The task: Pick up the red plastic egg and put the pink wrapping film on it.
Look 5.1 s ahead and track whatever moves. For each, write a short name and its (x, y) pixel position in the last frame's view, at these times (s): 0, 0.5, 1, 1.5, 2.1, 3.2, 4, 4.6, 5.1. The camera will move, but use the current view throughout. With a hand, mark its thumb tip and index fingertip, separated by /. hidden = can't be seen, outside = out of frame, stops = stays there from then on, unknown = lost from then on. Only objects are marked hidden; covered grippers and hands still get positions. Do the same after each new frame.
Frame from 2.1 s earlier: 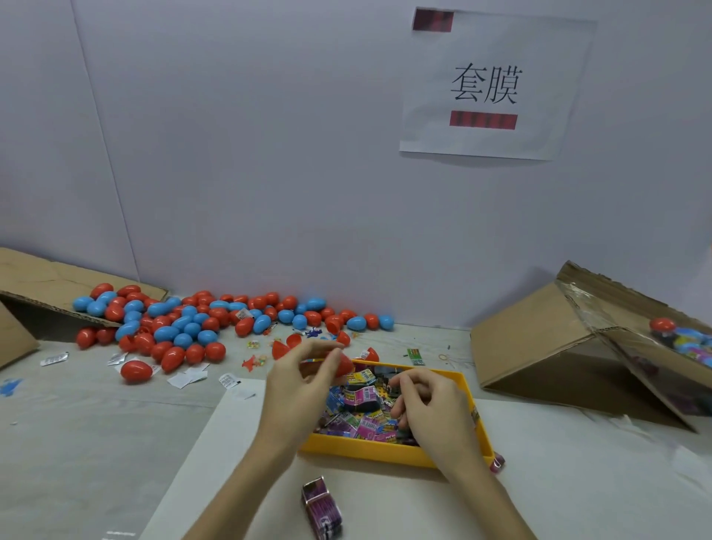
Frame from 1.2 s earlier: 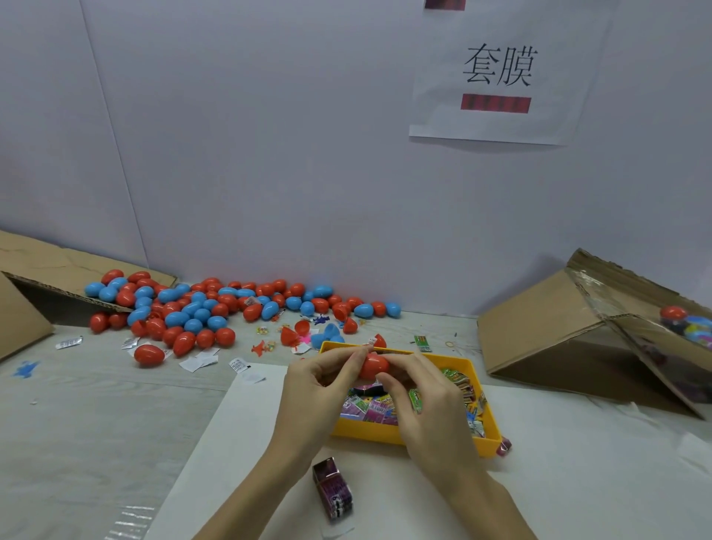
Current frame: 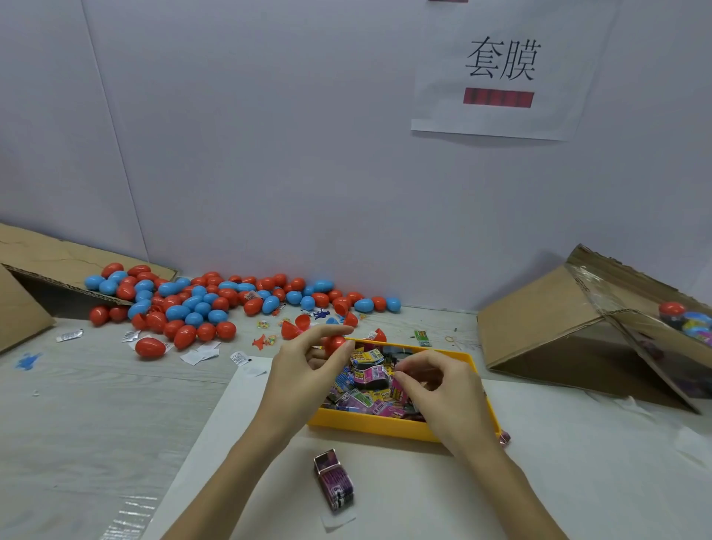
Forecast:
red plastic egg: (335, 345) (351, 376) (352, 374) (369, 360) (376, 366) (368, 357) (372, 359) stops
pink wrapping film: (398, 387) (390, 371) (388, 356) (398, 361) (394, 361) (393, 361) (391, 353) stops
left hand: (351, 341)/(351, 327) (375, 353)/(380, 369) (386, 363)/(384, 365) (383, 371)/(377, 343) (384, 379)/(379, 351) (379, 359)/(373, 339) (383, 370)/(371, 340) (383, 372)/(379, 343) (381, 371)/(379, 339)
right hand: (397, 371)/(396, 369) (394, 358)/(391, 351) (387, 360)/(385, 356) (401, 359)/(400, 360) (397, 356)/(390, 360) (399, 356)/(391, 358) (392, 361)/(387, 353) stops

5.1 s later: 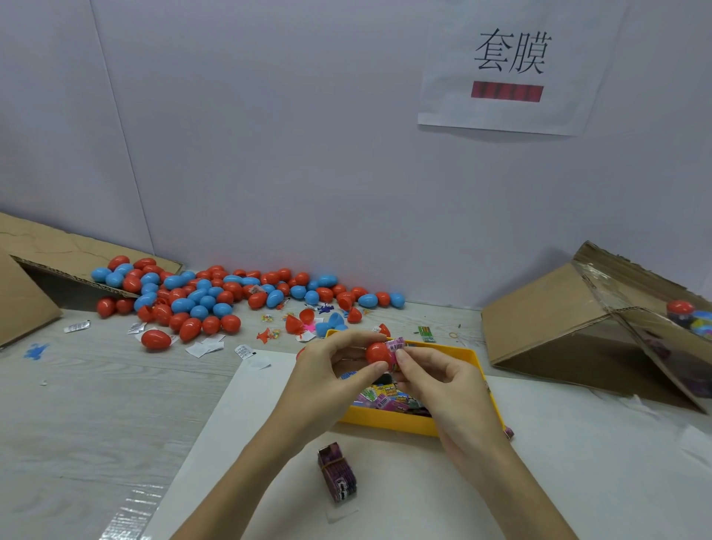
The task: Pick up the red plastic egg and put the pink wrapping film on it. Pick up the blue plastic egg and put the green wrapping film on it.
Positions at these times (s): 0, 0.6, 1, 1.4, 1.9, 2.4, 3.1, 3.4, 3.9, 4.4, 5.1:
red plastic egg: (379, 354) (383, 346) (386, 352) (386, 355) (382, 358) (381, 365) (384, 364) (376, 367) (396, 354) (696, 320) hidden
pink wrapping film: (395, 349) (392, 359) (394, 362) (391, 365) (386, 370) (381, 368) (375, 367) (369, 370) (391, 355) hidden hidden
left hand: (386, 365)/(384, 333) (388, 360)/(386, 318) (386, 361)/(387, 322) (381, 355)/(388, 326) (386, 364)/(390, 332) (390, 378)/(380, 308) (392, 380)/(395, 331) (381, 382)/(393, 337) (400, 384)/(385, 318) (364, 353)/(361, 350) (316, 298)/(320, 292)
right hand: (398, 354)/(394, 345) (393, 350)/(375, 349) (390, 348)/(372, 354) (390, 347)/(370, 359) (393, 351)/(366, 362) (382, 355)/(363, 367) (386, 353)/(369, 357) (384, 355)/(364, 359) (403, 342)/(386, 351) (489, 315)/(470, 308) (432, 344)/(413, 352)

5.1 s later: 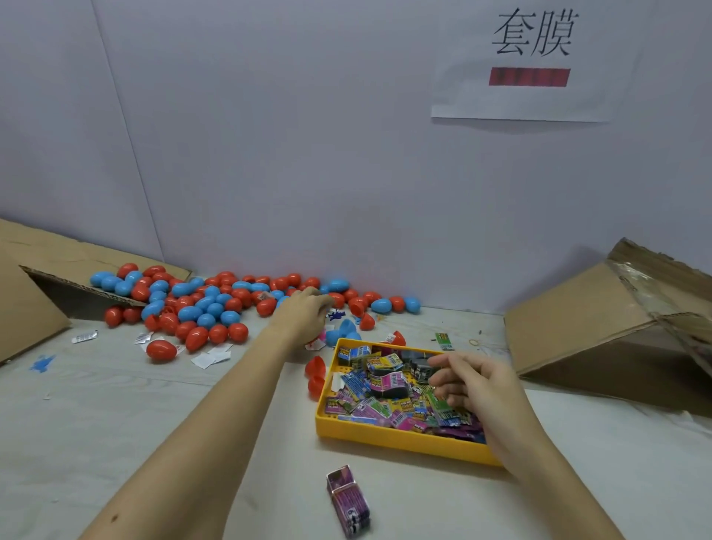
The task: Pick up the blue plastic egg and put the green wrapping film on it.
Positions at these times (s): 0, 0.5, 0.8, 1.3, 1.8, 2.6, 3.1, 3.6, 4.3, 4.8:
blue plastic egg: (331, 305) (339, 305) (380, 380) (384, 379) (379, 380) (369, 379) (376, 365) (366, 367) (360, 369) (387, 379)
green wrapping film: hidden hidden hidden hidden (438, 400) (436, 395) (428, 375) (406, 370) (382, 393) (420, 380)
left hand: (326, 304)/(331, 298) (359, 318)/(351, 301) (400, 392)/(382, 358) (391, 395)/(402, 358) (389, 392)/(392, 363) (381, 389)/(389, 352) (380, 383)/(397, 388) (402, 383)/(395, 372) (380, 407)/(377, 397) (389, 389)/(385, 347)
right hand: (452, 355)/(430, 363) (451, 357)/(429, 366) (436, 359)/(420, 369) (387, 378)/(390, 373) (436, 390)/(444, 381) (446, 379)/(441, 380) (435, 376)/(435, 372) (409, 379)/(403, 369) (382, 398)/(373, 380) (426, 367)/(417, 378)

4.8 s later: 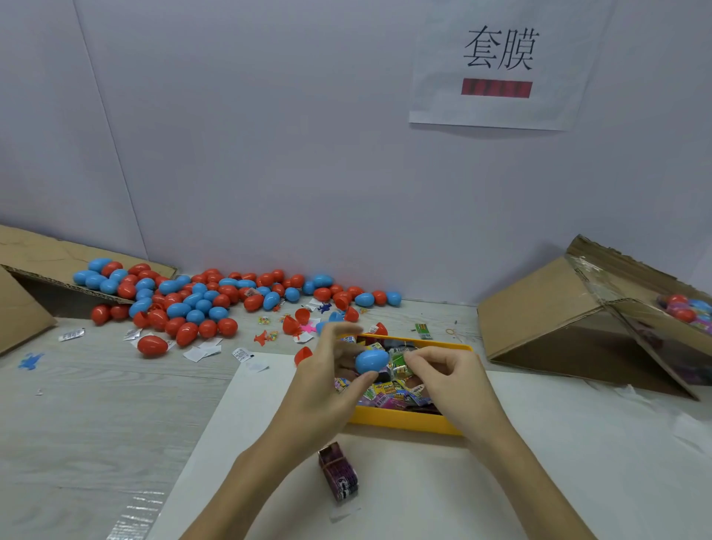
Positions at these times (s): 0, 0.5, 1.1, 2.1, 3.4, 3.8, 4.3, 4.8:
green wrapping film: (400, 363) (400, 364) (389, 355) (384, 352) (378, 360) (385, 351) (381, 365) (378, 369)
left hand: (373, 371)/(370, 334) (375, 372)/(372, 347) (379, 366)/(375, 339) (369, 355)/(375, 333) (372, 348)/(376, 330) (366, 349)/(373, 330) (384, 365)/(379, 318) (375, 361)/(379, 321)
right hand: (406, 351)/(398, 361) (405, 348)/(392, 358) (391, 358)/(386, 351) (380, 358)/(380, 347) (383, 348)/(370, 342) (383, 352)/(383, 341) (383, 351)/(370, 348) (374, 352)/(353, 360)

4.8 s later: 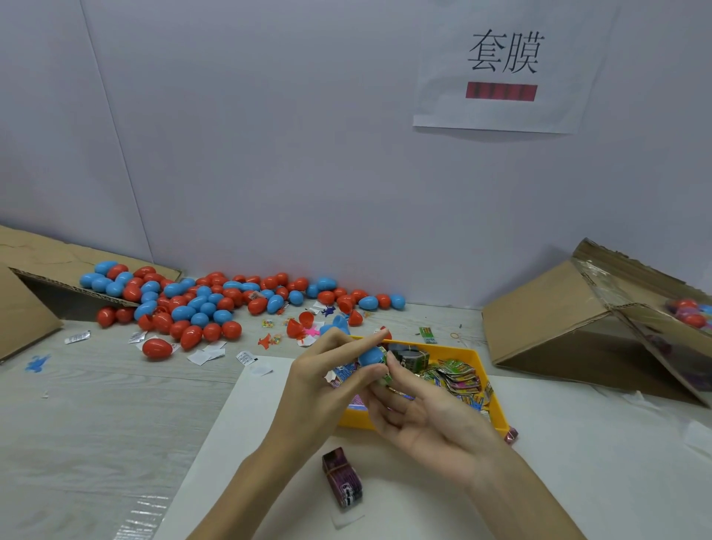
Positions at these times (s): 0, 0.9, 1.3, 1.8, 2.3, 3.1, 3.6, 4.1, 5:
blue plastic egg: (373, 359) (376, 358) (376, 362) (377, 364) (376, 357) (384, 367) (383, 367) (387, 375) (375, 374)
left hand: (379, 366)/(383, 326) (382, 366)/(386, 331) (381, 371)/(386, 336) (381, 367)/(388, 337) (377, 356)/(387, 338) (375, 353)/(392, 339) (372, 353)/(390, 339) (375, 359)/(391, 346) (368, 355)/(380, 346)
right hand: (378, 357)/(357, 365) (382, 356)/(356, 369) (380, 359)/(354, 369) (379, 356)/(355, 370) (385, 349)/(359, 363) (384, 352)/(356, 361) (387, 349)/(356, 360) (380, 355)/(357, 361) (369, 370)/(352, 361)

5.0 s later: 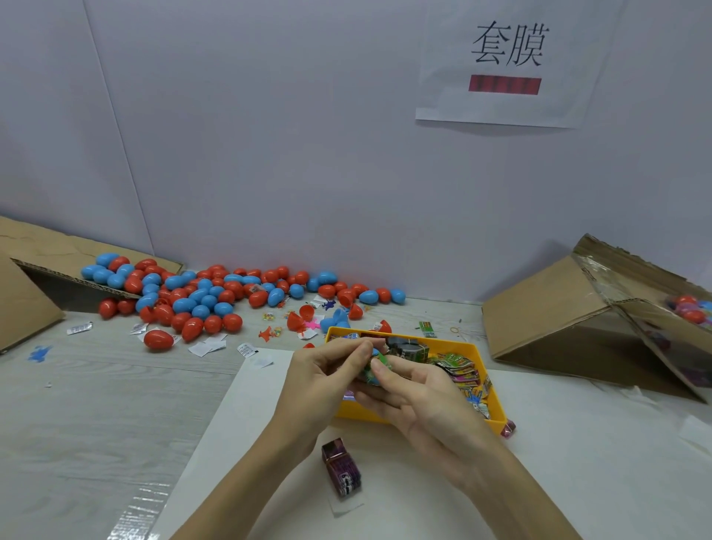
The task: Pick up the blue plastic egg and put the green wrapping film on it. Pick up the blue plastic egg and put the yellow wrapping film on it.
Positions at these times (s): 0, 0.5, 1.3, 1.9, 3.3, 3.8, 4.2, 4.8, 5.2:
blue plastic egg: (375, 366) (382, 363) (386, 368) (384, 370) (375, 361) (387, 351) (628, 278) hidden hidden
green wrapping film: (375, 370) (382, 365) (386, 370) (383, 368) (375, 364) (387, 358) (626, 283) hidden hidden
left hand: (367, 347)/(380, 339) (373, 349)/(389, 336) (376, 351)/(397, 337) (375, 355)/(390, 341) (365, 347)/(382, 338) (351, 339)/(371, 317) (336, 331)/(360, 342) (281, 313)/(279, 300) (285, 300)/(282, 294)
right hand: (369, 362)/(352, 354) (383, 347)/(360, 346) (382, 353)/(359, 355) (380, 350)/(359, 351) (372, 346)/(346, 359) (390, 352)/(370, 351) (575, 277)/(540, 263) (427, 343)/(407, 351) (423, 345)/(404, 354)

